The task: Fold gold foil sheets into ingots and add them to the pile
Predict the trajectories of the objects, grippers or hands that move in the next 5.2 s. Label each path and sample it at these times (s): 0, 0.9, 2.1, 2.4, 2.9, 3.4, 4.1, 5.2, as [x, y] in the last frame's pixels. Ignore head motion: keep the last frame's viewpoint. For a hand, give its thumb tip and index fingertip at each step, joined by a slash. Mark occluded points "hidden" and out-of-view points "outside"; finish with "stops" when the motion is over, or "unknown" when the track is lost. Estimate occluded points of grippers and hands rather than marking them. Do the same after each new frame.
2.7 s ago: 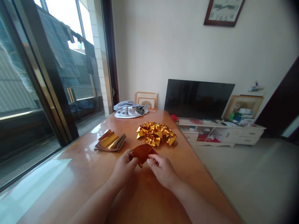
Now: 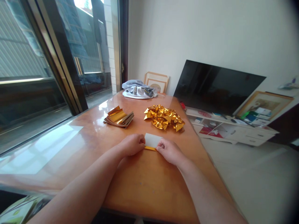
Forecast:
left hand: [143, 146]/[144, 146] [142, 146]/[143, 144] [149, 152]/[153, 155] [149, 153]/[155, 154] [149, 154]/[154, 155] [150, 154]/[152, 156] [151, 158]/[152, 155] [143, 158]/[141, 155]
right hand: [158, 148]/[159, 149] [158, 147]/[160, 149] [160, 146]/[159, 147] [160, 147]/[161, 146] [162, 149]/[162, 147] [165, 145]/[163, 146] [153, 161]/[160, 149] [151, 160]/[160, 147]

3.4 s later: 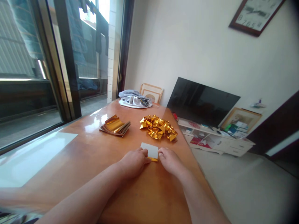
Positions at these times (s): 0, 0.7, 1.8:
left hand: [147, 164]/[148, 166] [148, 167]/[148, 164] [140, 167]/[138, 165]
right hand: [161, 154]/[159, 156] [149, 171]/[156, 158] [147, 170]/[156, 156]

